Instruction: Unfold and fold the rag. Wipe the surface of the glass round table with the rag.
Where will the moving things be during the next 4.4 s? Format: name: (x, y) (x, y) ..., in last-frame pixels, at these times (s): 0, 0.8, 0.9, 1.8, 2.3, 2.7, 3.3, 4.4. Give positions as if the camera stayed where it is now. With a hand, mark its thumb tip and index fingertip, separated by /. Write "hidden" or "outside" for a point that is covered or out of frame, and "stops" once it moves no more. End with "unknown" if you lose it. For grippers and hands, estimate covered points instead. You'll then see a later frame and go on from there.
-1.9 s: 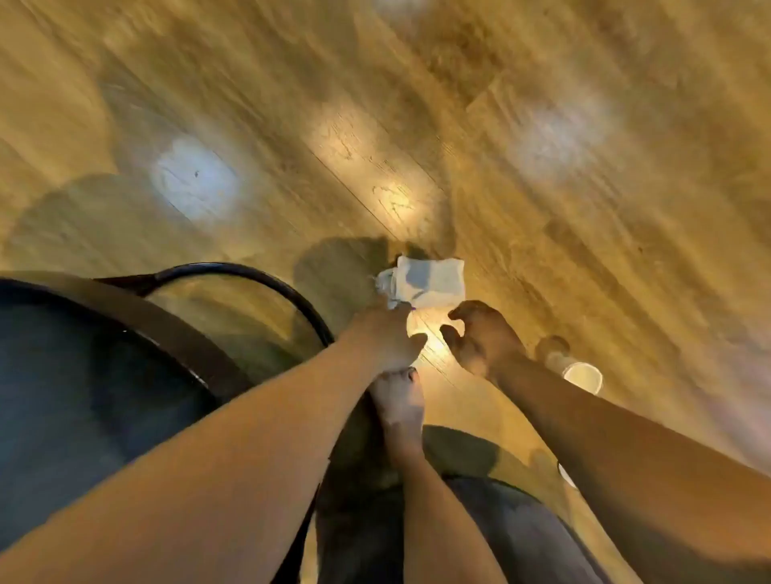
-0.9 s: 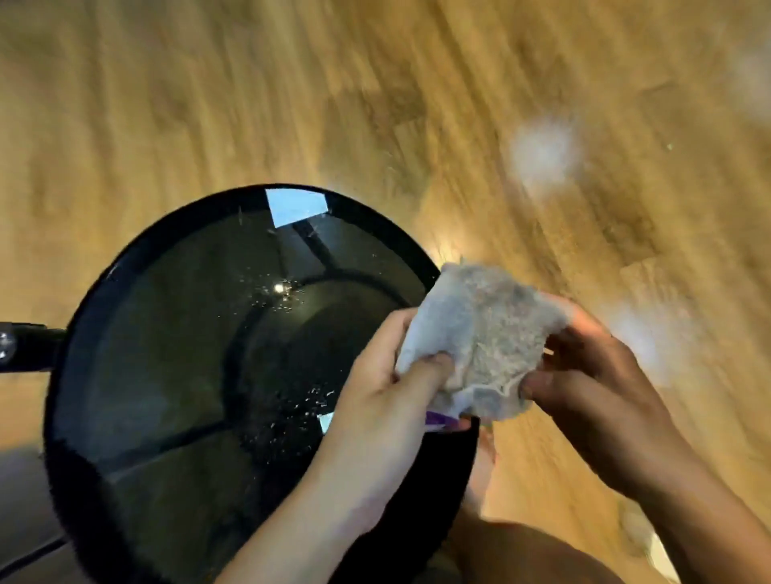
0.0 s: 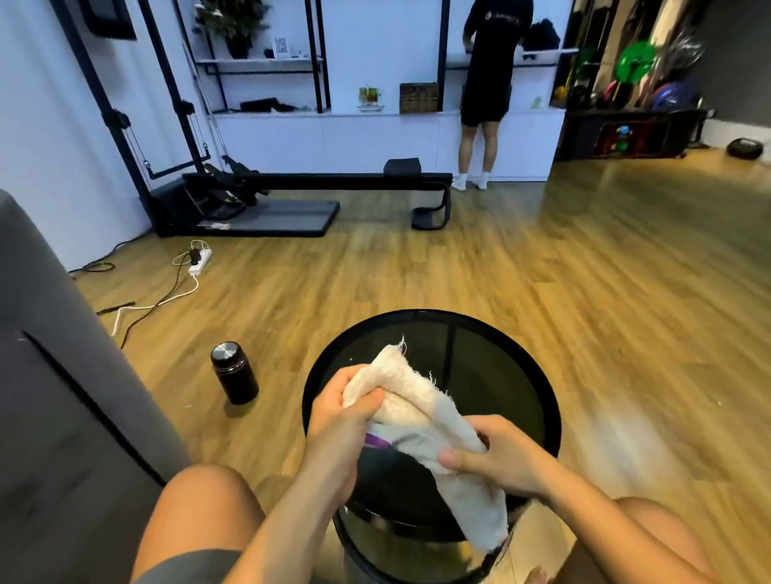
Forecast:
white cloth rag with purple tag: (428, 434) (425, 482) (418, 474) (437, 500) (469, 476) (441, 447) (528, 385) (536, 400)
left hand: (382, 398)/(382, 376) (343, 453)/(343, 450) (336, 450)/(337, 445) (423, 494)/(432, 473) (417, 487)/(426, 472) (397, 467)/(405, 458) (404, 508)/(405, 463) (355, 423)/(329, 400)
right hand: (435, 463)/(449, 456) (492, 453)/(491, 448) (495, 456)/(490, 453) (495, 520)/(476, 504) (527, 437)/(550, 415) (403, 500)/(406, 485) (530, 397)/(531, 384) (520, 416)/(528, 408)

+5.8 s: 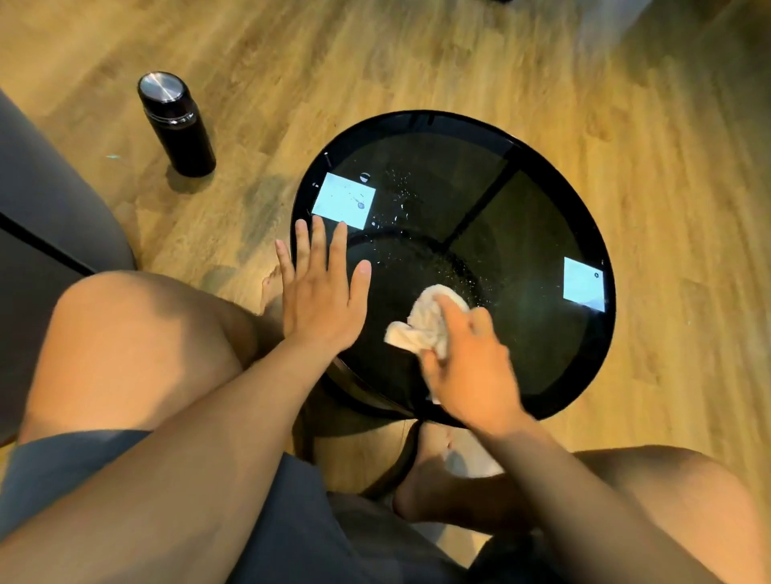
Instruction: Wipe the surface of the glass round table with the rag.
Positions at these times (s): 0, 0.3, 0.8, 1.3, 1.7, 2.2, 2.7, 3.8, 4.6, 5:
white cloth rag with purple tag: (428, 324) (560, 337) (398, 350) (466, 363) (318, 264) (467, 383) (329, 300) (426, 376) (439, 362) (578, 347)
left hand: (361, 258)/(335, 219) (363, 256)/(337, 220) (357, 256)/(333, 219) (328, 226)/(301, 195) (274, 199)/(295, 210) (295, 225)/(309, 222) (290, 205)/(303, 209) (345, 249)/(319, 208) (360, 250)/(339, 213) (367, 252)/(340, 213)
right hand: (440, 351)/(452, 300) (553, 354)/(566, 316) (409, 372)/(407, 326) (455, 372)/(463, 340) (309, 271)/(314, 235) (455, 392)/(454, 367) (312, 309)/(322, 276) (441, 395)/(439, 355) (461, 377)/(461, 342) (562, 356)/(576, 327)

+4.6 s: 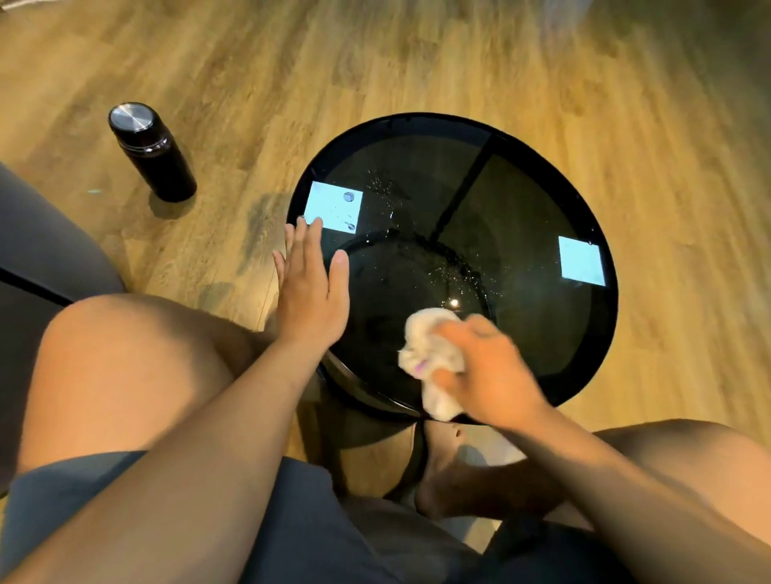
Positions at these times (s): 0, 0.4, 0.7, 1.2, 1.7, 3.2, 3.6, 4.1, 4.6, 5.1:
white cloth rag with purple tag: (431, 353) (569, 321) (360, 340) (599, 305) (398, 375) (561, 230) (399, 353) (586, 271) (439, 358) (541, 303)
right hand: (454, 365)/(450, 330) (554, 332)/(565, 302) (344, 357)/(342, 318) (588, 312)/(607, 288) (403, 406)/(401, 358) (544, 256)/(559, 232) (410, 373)/(414, 331) (577, 292)/(591, 266) (452, 380)/(449, 330) (534, 329)/(544, 299)

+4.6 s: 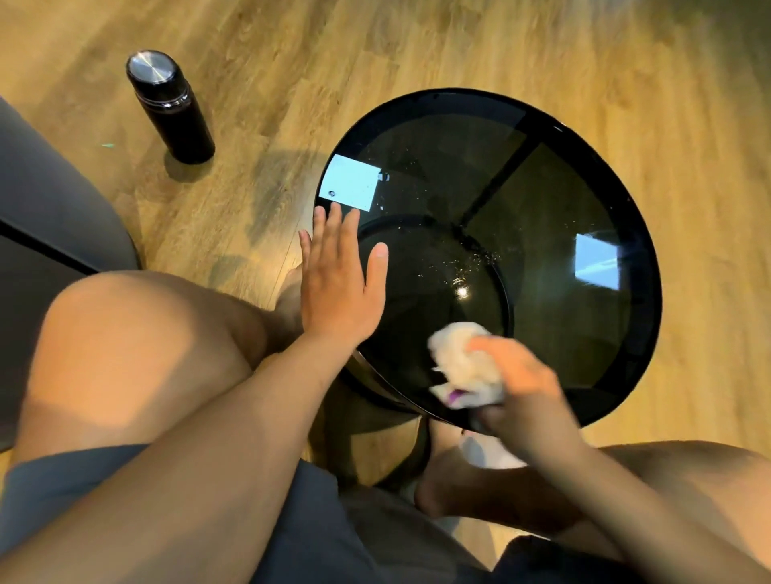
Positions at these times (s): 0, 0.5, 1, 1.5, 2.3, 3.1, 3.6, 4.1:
white cloth rag with purple tag: (465, 365) (580, 317) (521, 325) (482, 280) (544, 284) (591, 275) (468, 322) (567, 351)
right hand: (476, 390)/(479, 337) (569, 343)/(585, 312) (519, 344)/(540, 307) (471, 304)/(492, 273) (540, 309)/(562, 277) (586, 299)/(602, 274) (489, 355)/(497, 302) (557, 383)/(578, 349)

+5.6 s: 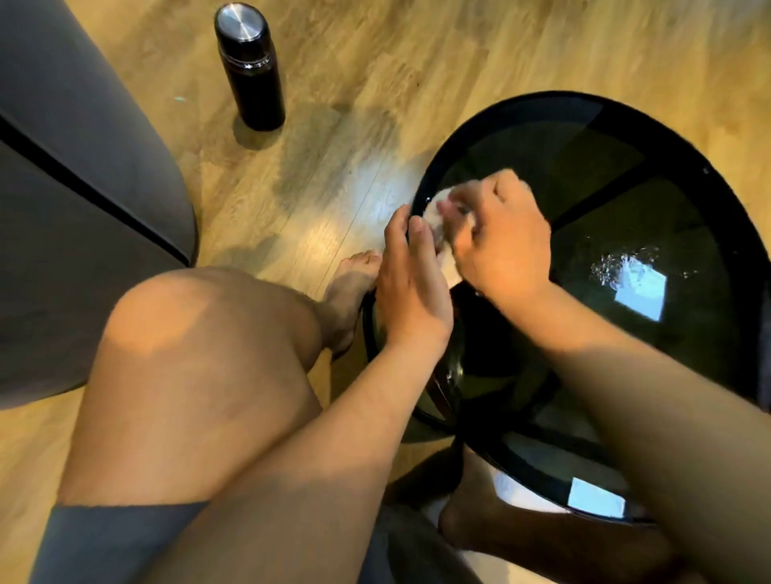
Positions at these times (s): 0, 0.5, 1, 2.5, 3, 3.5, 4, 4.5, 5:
white cloth rag with purple tag: (441, 235) (426, 164) (534, 446) (469, 332) (753, 396) (564, 481) (615, 464) (571, 510) (517, 513)
left hand: (417, 221)/(405, 204) (417, 217)/(408, 202) (412, 277)/(395, 261) (459, 304)/(424, 253) (459, 304)/(423, 256) (502, 332)/(502, 304) (531, 418)/(533, 385) (525, 469)/(542, 425) (454, 477)/(463, 462)
right hand: (455, 188)/(461, 187) (430, 134)/(439, 136) (549, 444)/(537, 429) (459, 347)/(476, 317) (734, 391)/(761, 375) (568, 462)/(593, 437) (665, 495)/(702, 455) (629, 519)/(666, 459) (533, 545)/(539, 509)

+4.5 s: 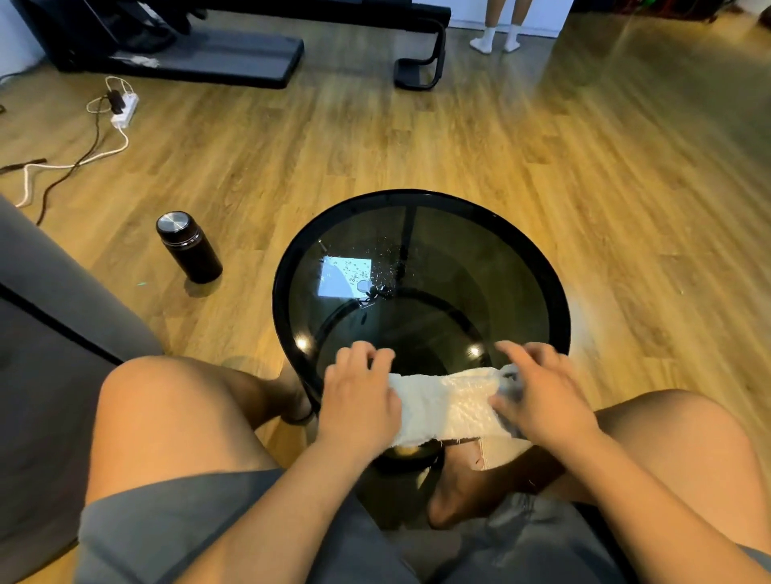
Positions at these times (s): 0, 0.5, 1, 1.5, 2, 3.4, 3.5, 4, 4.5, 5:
white cloth rag with purple tag: (443, 407) (408, 422) (404, 425) (402, 427) (304, 365) (525, 388) (522, 396) (555, 309) (557, 347) (544, 371)
left hand: (393, 385)/(392, 355) (360, 417)/(363, 405) (376, 433)/(377, 413) (363, 418)/(375, 411) (281, 337)/(283, 320) (513, 411)/(502, 402) (491, 393)/(482, 380) (470, 382)/(462, 353) stops
right hand: (491, 401)/(495, 353) (421, 436)/(423, 416) (446, 470)/(430, 422) (423, 467)/(421, 418) (290, 374)/(296, 340) (555, 356)/(588, 367) (562, 346)/(592, 353) (538, 248)/(537, 232) (570, 291)/(580, 310) (563, 334)/(577, 330)

